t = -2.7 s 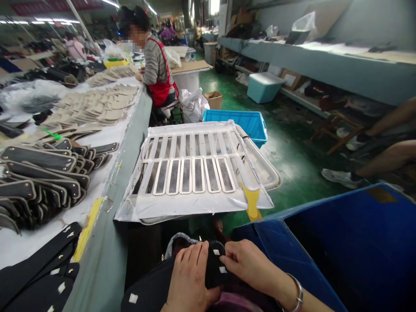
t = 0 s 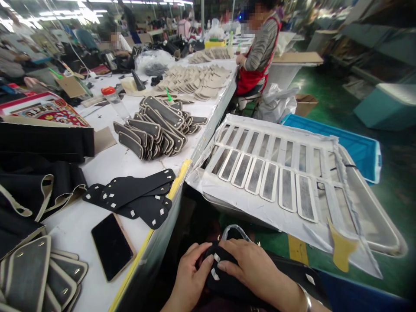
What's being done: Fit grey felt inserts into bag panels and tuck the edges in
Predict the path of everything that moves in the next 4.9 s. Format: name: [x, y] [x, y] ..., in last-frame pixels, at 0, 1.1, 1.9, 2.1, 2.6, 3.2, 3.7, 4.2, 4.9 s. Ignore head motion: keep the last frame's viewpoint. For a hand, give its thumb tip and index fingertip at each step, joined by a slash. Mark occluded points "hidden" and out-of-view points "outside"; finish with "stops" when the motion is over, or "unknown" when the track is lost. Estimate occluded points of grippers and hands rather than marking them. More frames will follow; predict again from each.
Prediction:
black oblong bag panel with white tabs and beige back: [261, 276] [261, 284] [271, 282] [280, 280] [286, 280] [288, 291] [282, 292] [285, 304] [273, 290]
left hand: [213, 256]/[215, 247] [285, 304]/[264, 252] [270, 291]/[262, 255] outside/[300, 265] outside/[314, 273] outside/[332, 279] outside/[329, 275] outside/[286, 267] [216, 271]/[206, 285]
right hand: [222, 263]/[219, 252] [280, 265]/[268, 251] [353, 304]/[319, 276] [355, 302]/[318, 273] [341, 290]/[321, 277] [348, 302]/[322, 279] outside/[326, 281] outside/[318, 280] outside/[258, 258]

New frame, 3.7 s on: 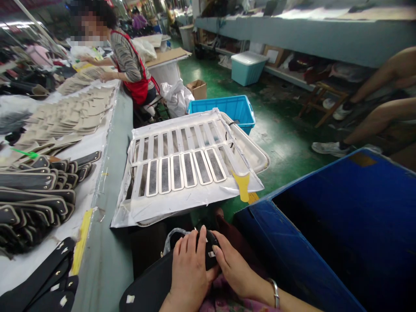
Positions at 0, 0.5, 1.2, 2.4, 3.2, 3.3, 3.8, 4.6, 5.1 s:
black oblong bag panel with white tabs and beige back: [170, 276] [174, 284] [166, 280] [156, 286] [157, 289] [158, 287] [161, 281] [149, 292] [150, 293]
left hand: [211, 256]/[204, 228] [190, 292]/[174, 250] outside outside outside outside outside outside outside
right hand: [215, 246]/[209, 231] [199, 296]/[185, 245] outside/[152, 263] outside/[118, 289] outside/[117, 293] outside/[117, 293] outside/[116, 294] outside/[123, 304] outside

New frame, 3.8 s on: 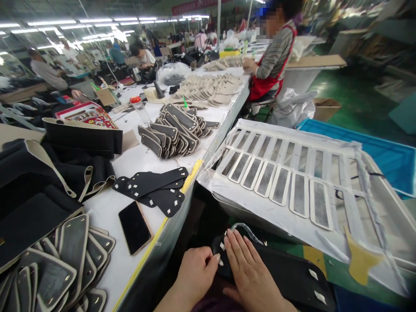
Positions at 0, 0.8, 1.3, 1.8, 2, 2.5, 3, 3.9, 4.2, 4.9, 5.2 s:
black oblong bag panel with white tabs and beige back: [273, 273] [265, 272] [270, 275] [270, 276] [271, 275] [275, 276] [271, 279] [267, 272] [265, 273] [264, 272] [263, 268]
left hand: [218, 255]/[210, 270] [215, 252]/[209, 254] [230, 256]/[222, 269] [218, 258]/[210, 272] [217, 258]/[209, 271] [238, 257]/[229, 272] [262, 259]/[253, 274] [217, 253]/[208, 264] [217, 256]/[207, 253] [215, 268]/[208, 255] [215, 267]/[213, 241]
right hand: [220, 288]/[224, 240] [226, 297]/[229, 254] [231, 287]/[228, 260] [237, 291]/[225, 265] [240, 294]/[224, 266] [237, 282]/[230, 263] [239, 289]/[230, 272] [240, 291]/[227, 263] [237, 295]/[223, 267] [237, 289]/[225, 257] [223, 275]/[215, 244]

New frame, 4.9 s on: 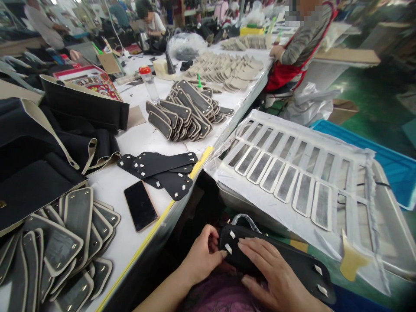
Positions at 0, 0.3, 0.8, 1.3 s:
left hand: [224, 255]/[218, 242] [225, 254]/[222, 229] [229, 244]/[228, 227] [229, 242]/[229, 228]
right hand: [245, 276]/[236, 246] [231, 262]/[226, 232] [247, 249]/[243, 225] [239, 239]/[237, 235]

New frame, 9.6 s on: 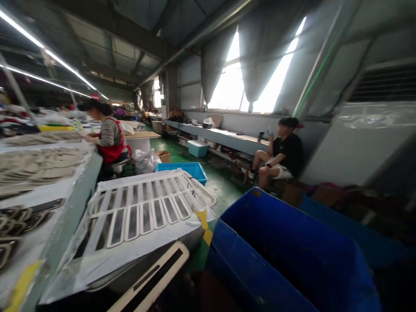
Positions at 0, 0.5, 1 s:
black bag with metal clasp: hidden [219, 246] [142, 284]

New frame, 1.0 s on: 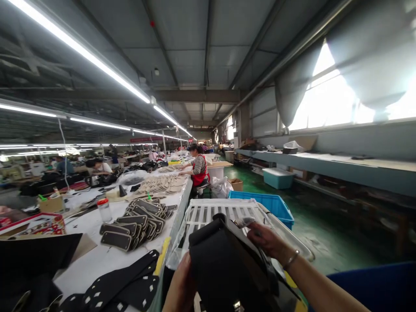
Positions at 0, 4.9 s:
black bag with metal clasp: [231, 267] outside
left hand: [190, 251]/[200, 247] [212, 282]/[214, 284]

